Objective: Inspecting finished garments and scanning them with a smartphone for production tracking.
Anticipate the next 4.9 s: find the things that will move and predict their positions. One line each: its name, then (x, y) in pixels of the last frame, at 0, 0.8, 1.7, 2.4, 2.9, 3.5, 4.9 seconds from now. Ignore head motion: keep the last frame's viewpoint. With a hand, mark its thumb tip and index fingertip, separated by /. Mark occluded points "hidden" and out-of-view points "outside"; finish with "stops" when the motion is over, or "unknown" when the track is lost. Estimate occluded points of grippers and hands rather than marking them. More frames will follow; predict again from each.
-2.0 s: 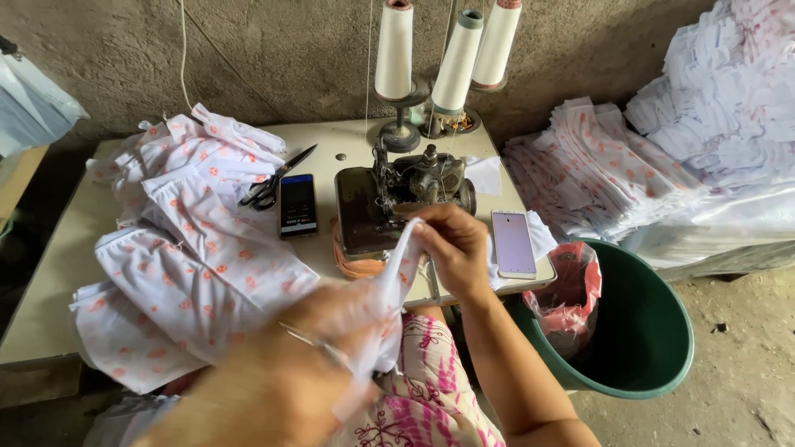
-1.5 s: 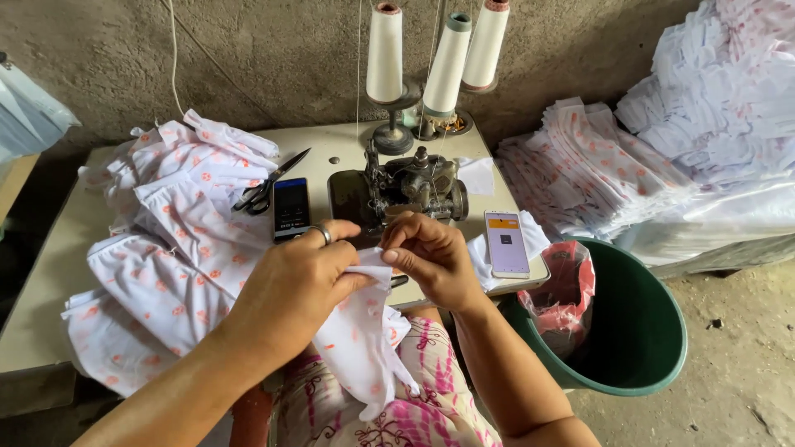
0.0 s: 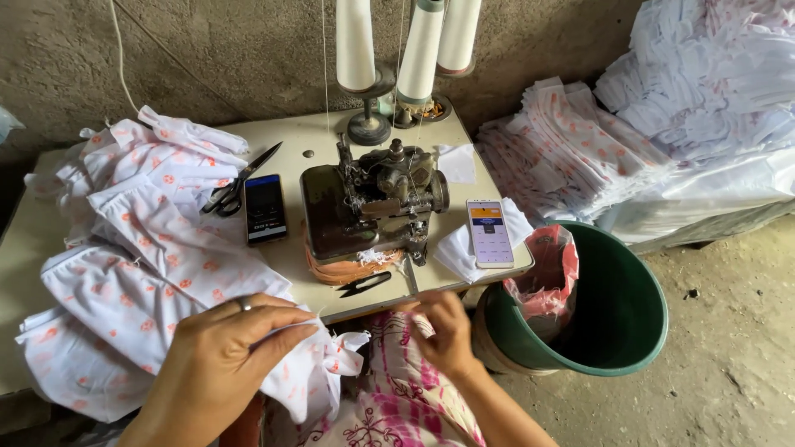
small white garment with orange print: (311, 370) (293, 385) (315, 370) (309, 368) (289, 356) (284, 334) (364, 315)
left hand: (312, 335)/(311, 317) (289, 345)/(296, 329) (291, 356)/(297, 346) (291, 353)/(294, 341) (309, 307)/(313, 294) (279, 266)/(284, 256) (360, 265)/(358, 226)
right hand: (412, 315)/(412, 314) (506, 225)/(513, 220) (494, 242)/(516, 221) (495, 243)/(516, 221) (400, 317)/(406, 267) (324, 332)/(329, 325) (390, 355)/(389, 355)

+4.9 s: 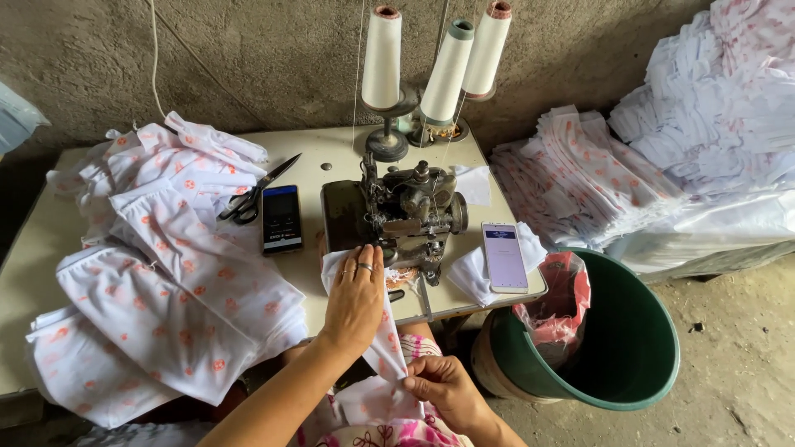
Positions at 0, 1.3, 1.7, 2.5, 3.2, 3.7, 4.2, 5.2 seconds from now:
small white garment with orange print: (379, 338) (370, 327) (363, 310) (349, 288) (355, 265) (356, 259) stops
black smartphone: (282, 219) (282, 219) (282, 219) (282, 219) (282, 219) (282, 219) (277, 214) (510, 291)
left hand: (376, 286)/(377, 247) (388, 276)/(385, 256) (384, 273)/(383, 255) (378, 268)/(381, 256) (382, 320)/(335, 290) (288, 246)/(247, 228) (297, 232)/(243, 216) (513, 326)/(477, 281)
right hand: (404, 381)/(402, 381) (394, 342)/(396, 347) (394, 321)/(391, 323) (379, 277)/(379, 288) (392, 345)/(399, 334) (408, 342)/(421, 310) (415, 351)/(439, 313) (551, 307)/(530, 286)

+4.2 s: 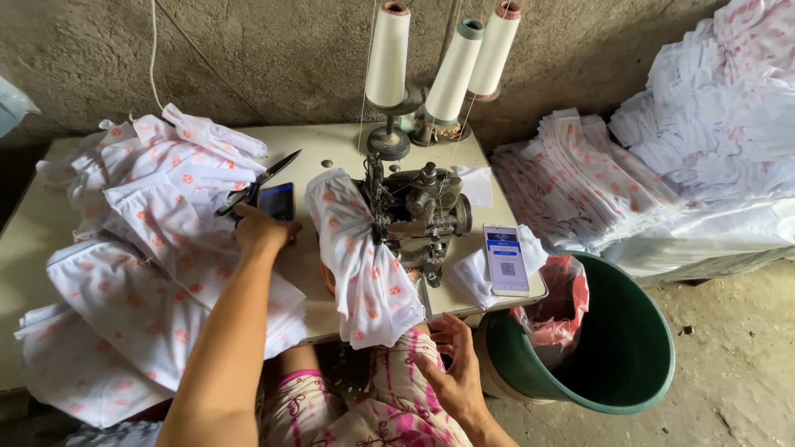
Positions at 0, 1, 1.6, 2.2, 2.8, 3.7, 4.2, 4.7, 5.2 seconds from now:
black smartphone: (277, 211) (514, 297) (523, 292) (533, 295) (534, 308) stops
left hand: (298, 230)/(242, 212) (516, 332)/(480, 285) (507, 284)/(504, 270) (430, 405)/(436, 400) (378, 391)/(358, 388) (354, 403)/(331, 396) (335, 409)/(312, 403) (363, 390)/(338, 385) (370, 376)/(346, 372)
right hand: (418, 355)/(441, 316) (555, 314)/(533, 292) (558, 301)/(537, 272) (567, 296)/(532, 282) (566, 313)/(541, 291) (563, 303)/(535, 283) (570, 301)/(535, 288) (571, 302)/(540, 291) (571, 302)/(541, 293)

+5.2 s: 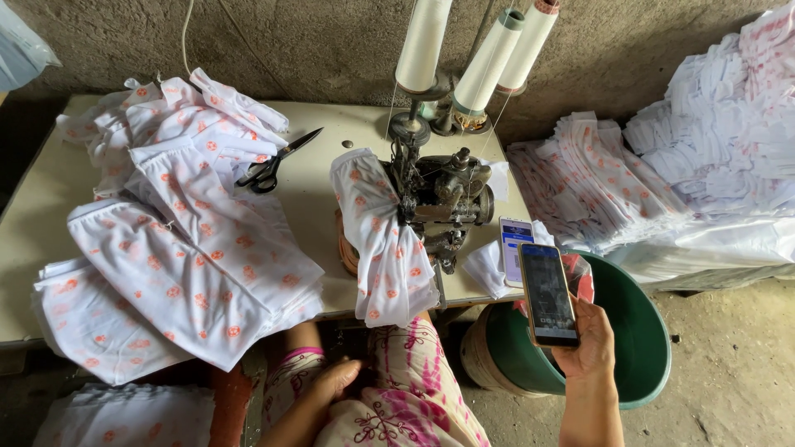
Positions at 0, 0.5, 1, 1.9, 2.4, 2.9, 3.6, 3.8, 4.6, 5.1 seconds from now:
left hand: (371, 359)/(346, 354) (365, 363)/(348, 355) (374, 285)/(327, 258) (355, 241)/(334, 226) (385, 313)/(383, 301) stops
right hand: (581, 297)/(550, 288) (583, 301)/(551, 286) (581, 302)/(548, 288) (571, 298)/(538, 287) (569, 297)/(537, 284) (574, 304)/(540, 290) (570, 304)/(536, 286) (568, 303)/(536, 288) (561, 307)/(540, 290) (562, 308)/(542, 287)

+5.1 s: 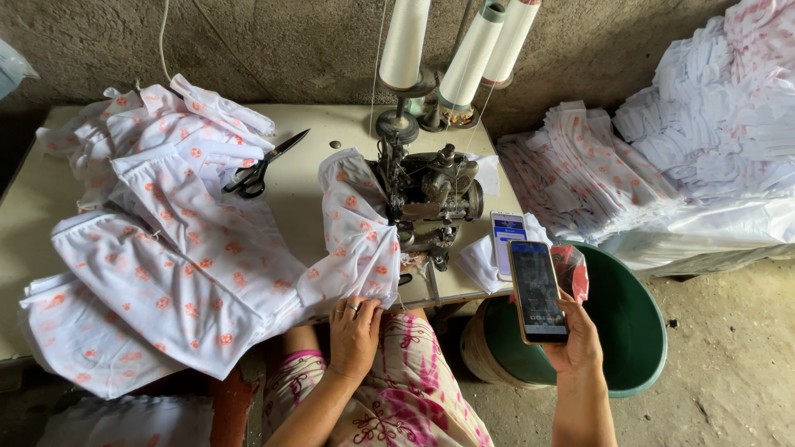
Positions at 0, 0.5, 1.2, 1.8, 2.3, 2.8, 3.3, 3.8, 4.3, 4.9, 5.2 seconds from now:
black smartphone: (538, 292) (530, 288) (531, 287) (538, 295) (539, 292) (538, 290) (531, 290) (541, 269) (531, 279) (479, 315) (478, 322)
left hand: (380, 309)/(378, 304) (380, 308)/(378, 304) (378, 310)/(378, 300) (522, 291)/(531, 263) (524, 292)/(533, 267) (523, 290)/(531, 254) (476, 343)/(480, 313) (447, 370)/(460, 367) (446, 370)/(457, 365) (451, 297)/(477, 299) (452, 302)/(471, 303)
right hand: (557, 299)/(536, 279) (551, 296)/(538, 279) (552, 297)/(540, 277) (556, 305)/(544, 284) (558, 300)/(546, 281) (557, 299)/(545, 280) (552, 299)/(537, 280) (561, 275)/(541, 265) (549, 283)/(530, 273) (506, 317)/(490, 298) (534, 247)/(545, 243)

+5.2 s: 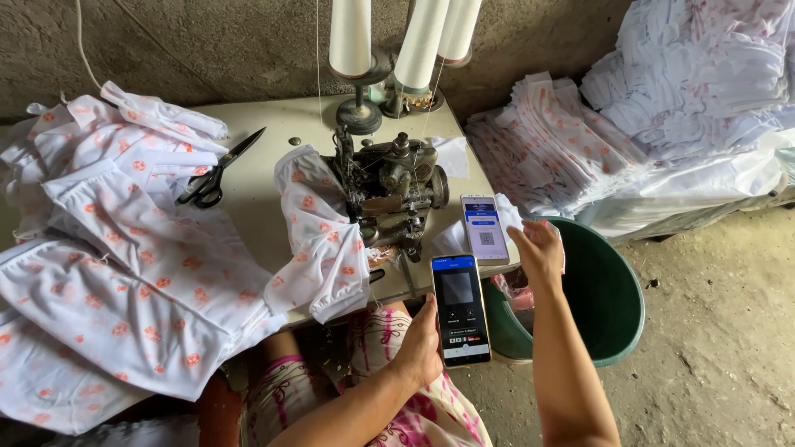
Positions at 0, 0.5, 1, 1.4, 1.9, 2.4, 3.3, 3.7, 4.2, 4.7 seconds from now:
black smartphone: (460, 310) (459, 313) (462, 315) (468, 312) (507, 280) (515, 276) (512, 276) stops
left hand: (431, 293)/(452, 292) (432, 295)/(449, 292) (433, 296)/(447, 294) (442, 293)/(463, 294) (489, 241)/(482, 250) (514, 266)/(504, 270) (503, 280)/(495, 281) stops
right hand: (510, 228)/(521, 222) (490, 218)/(510, 211) (499, 208)/(520, 210) (535, 259)/(536, 252) (528, 281)/(507, 277) (551, 270)/(526, 281) (547, 267)/(528, 282) (541, 263)/(523, 278) stops

